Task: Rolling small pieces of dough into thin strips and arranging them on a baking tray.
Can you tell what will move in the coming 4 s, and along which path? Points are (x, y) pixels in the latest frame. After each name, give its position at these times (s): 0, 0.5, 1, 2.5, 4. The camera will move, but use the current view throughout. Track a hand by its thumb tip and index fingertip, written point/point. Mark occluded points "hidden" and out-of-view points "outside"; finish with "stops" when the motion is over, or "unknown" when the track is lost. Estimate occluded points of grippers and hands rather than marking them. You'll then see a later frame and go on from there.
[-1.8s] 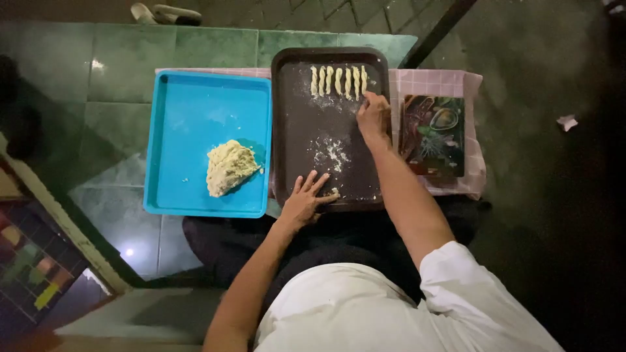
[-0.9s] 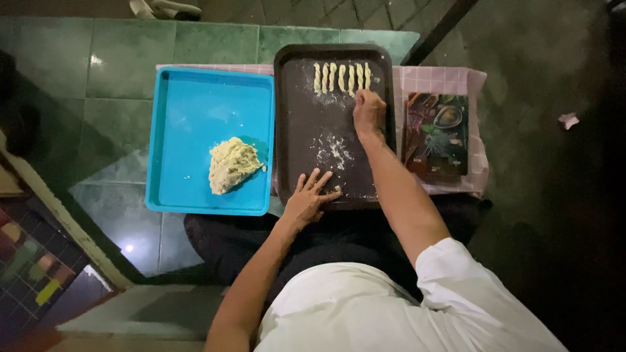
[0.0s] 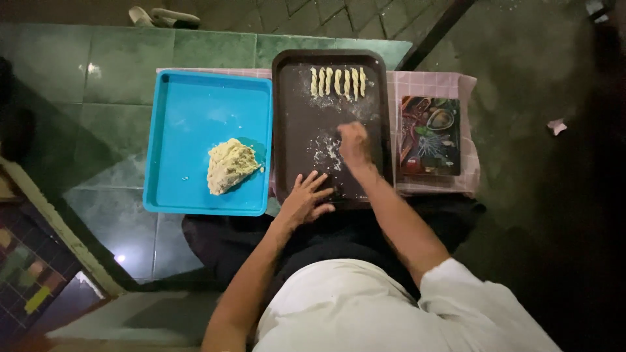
left hand: (333, 212)/(332, 192) (320, 178)/(326, 172) (328, 178)/(329, 166) (323, 176)/(322, 173) (312, 173)/(310, 174)
right hand: (340, 128)/(337, 128) (323, 173)/(323, 163) (327, 165)/(327, 165) (336, 80)/(323, 55) (325, 219)/(328, 211)

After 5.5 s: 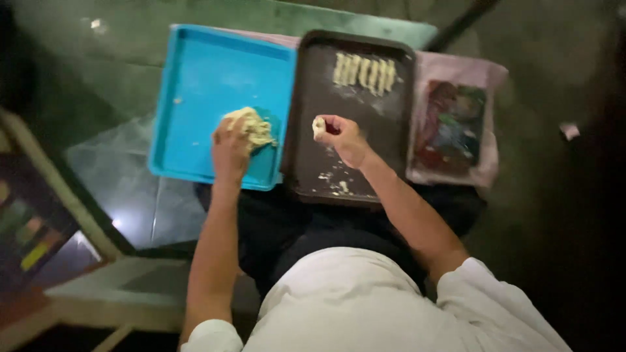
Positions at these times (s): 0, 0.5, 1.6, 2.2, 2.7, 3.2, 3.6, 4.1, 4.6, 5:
small dough piece: (319, 126) (428, 146) (394, 150) (382, 147) (395, 150) (407, 153) (482, 123) (480, 111) stops
tiny dough scrap: hidden hidden hidden hidden hidden hidden (390, 161) (387, 165) (383, 169) (380, 170)
left hand: (243, 134)/(245, 126) (269, 131)/(272, 115) (362, 145)/(359, 136) (374, 157)/(366, 143) (380, 152)/(377, 155) (390, 147)/(390, 157) (366, 140)/(372, 136) (390, 171)/(393, 171) (378, 167)/(379, 171) (375, 175)/(372, 171)
right hand: (313, 135)/(316, 120) (417, 149)/(417, 145) (381, 149)/(381, 144) (368, 161)/(374, 146) (384, 149)/(385, 149) (388, 160)/(391, 155) (476, 130)/(475, 121) (437, 184)/(437, 192) (383, 174)/(385, 169) (380, 174)/(383, 170)

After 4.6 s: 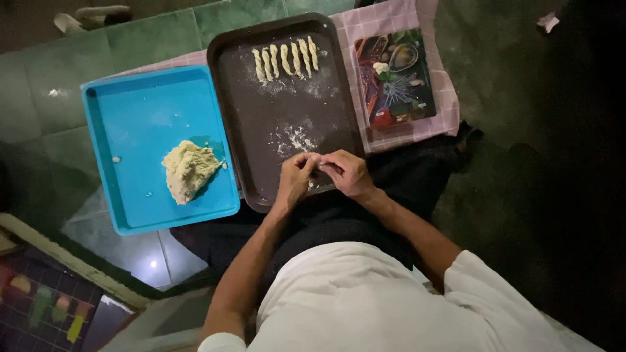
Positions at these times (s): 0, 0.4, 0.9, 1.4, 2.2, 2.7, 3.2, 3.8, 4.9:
small dough piece: (380, 67) (380, 67) (380, 67) (376, 69) (290, 159) (294, 160) (297, 156) (291, 165) (294, 162)
tiny dough scrap: (319, 160) (315, 163) (248, 145) hidden hidden hidden hidden hidden hidden
left hand: (317, 158)/(321, 160) (316, 167)/(315, 163) (250, 149)/(247, 147) (189, 153)/(180, 147) (299, 157)/(299, 156) (300, 162)/(299, 157) (304, 154)/(304, 150) (291, 157)/(300, 160) (289, 155)/(298, 167)
right hand: (321, 165)/(320, 160) (317, 167)/(319, 162) (367, 98)/(368, 91) (377, 71)/(378, 63) (304, 160)/(303, 155) (303, 153)/(303, 151) (307, 148)/(306, 141) (295, 164)/(294, 152) (298, 159)/(295, 148)

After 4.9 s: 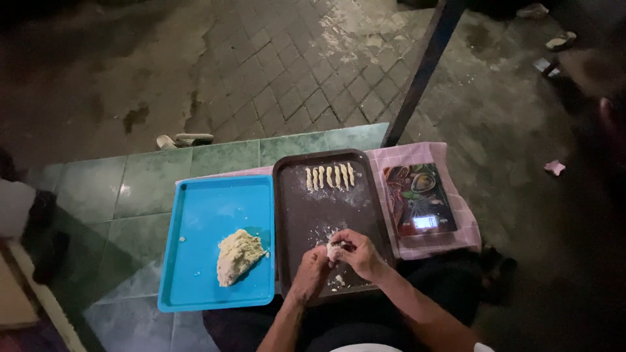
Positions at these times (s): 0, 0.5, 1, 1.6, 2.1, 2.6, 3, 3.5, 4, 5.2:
small dough piece: (334, 251) (329, 247) (335, 246) (335, 253) (334, 240) (334, 250) (336, 243) (330, 237) (333, 245) (335, 238)
left hand: (326, 250)/(332, 263) (328, 246)/(333, 246) (333, 250)/(331, 232) (330, 252)/(326, 258) (330, 242)/(334, 242) (328, 244)/(332, 252) (330, 247)/(331, 259) (328, 240)/(335, 238) (330, 244)/(328, 244) (332, 243)/(331, 247)
right hand: (334, 254)/(332, 245) (331, 255)/(329, 244) (341, 245)/(337, 247) (330, 259)/(331, 251) (338, 243)/(334, 236) (339, 253)/(332, 241) (339, 242)/(334, 241) (335, 242)/(332, 239) (331, 249)/(334, 241) (337, 241)/(344, 233)

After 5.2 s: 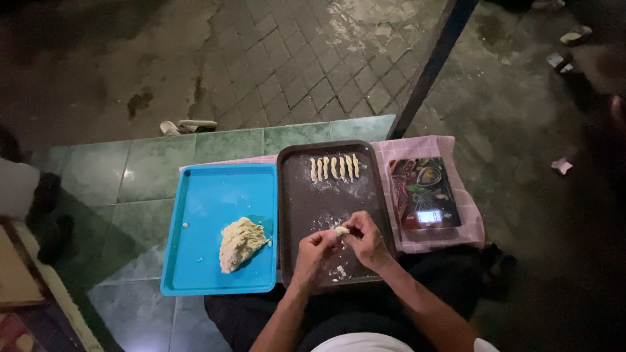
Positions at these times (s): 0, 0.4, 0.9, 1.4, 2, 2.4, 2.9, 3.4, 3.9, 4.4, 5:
left hand: (337, 235)/(336, 239) (332, 236)/(336, 235) (331, 229)/(336, 231) (335, 227)/(337, 232) (335, 226)/(337, 225) (335, 230)/(339, 231) (333, 231)/(335, 235) (335, 231)/(335, 239) (339, 231)/(338, 231) (335, 228)/(338, 236) (338, 229)/(338, 238)
right hand: (342, 234)/(349, 226) (341, 234)/(341, 231) (341, 232)/(345, 229) (337, 233)/(338, 227) (339, 226)/(337, 225) (343, 224)/(340, 225) (336, 232)/(336, 226) (336, 236)/(333, 231) (342, 223)/(338, 226) (337, 235)/(337, 217) (343, 224)/(339, 229)

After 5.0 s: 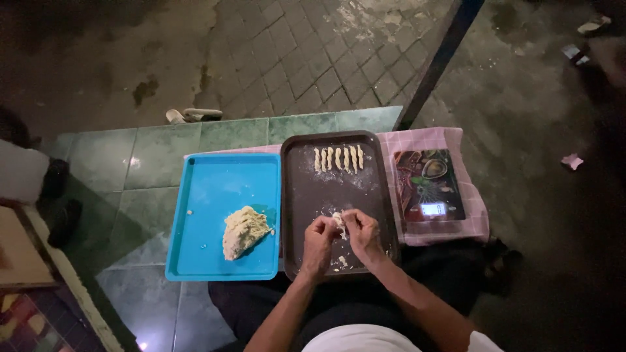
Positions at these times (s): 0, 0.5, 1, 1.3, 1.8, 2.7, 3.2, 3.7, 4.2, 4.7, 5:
small dough piece: (337, 220) (338, 225) (338, 219) (332, 219) (334, 219) (337, 226) (336, 235) (335, 228) (335, 222) stops
left hand: (340, 220)/(340, 229) (337, 220)/(336, 229) (333, 220)/(336, 226) (335, 216)/(335, 212) (329, 226)/(333, 219) (332, 220)/(336, 228) (332, 227)/(334, 238) (328, 224)/(334, 227) (329, 219)/(334, 217) (332, 222)/(332, 228) (335, 222)/(331, 216)
right hand: (344, 214)/(341, 220) (340, 226)/(339, 209) (337, 219)/(341, 212) (329, 222)/(327, 219) (337, 223)/(342, 212) (340, 229)/(340, 224) (336, 236)/(338, 234) (333, 232)/(333, 229) (332, 228)/(335, 220) (338, 229)/(338, 226) (341, 224)/(340, 218)

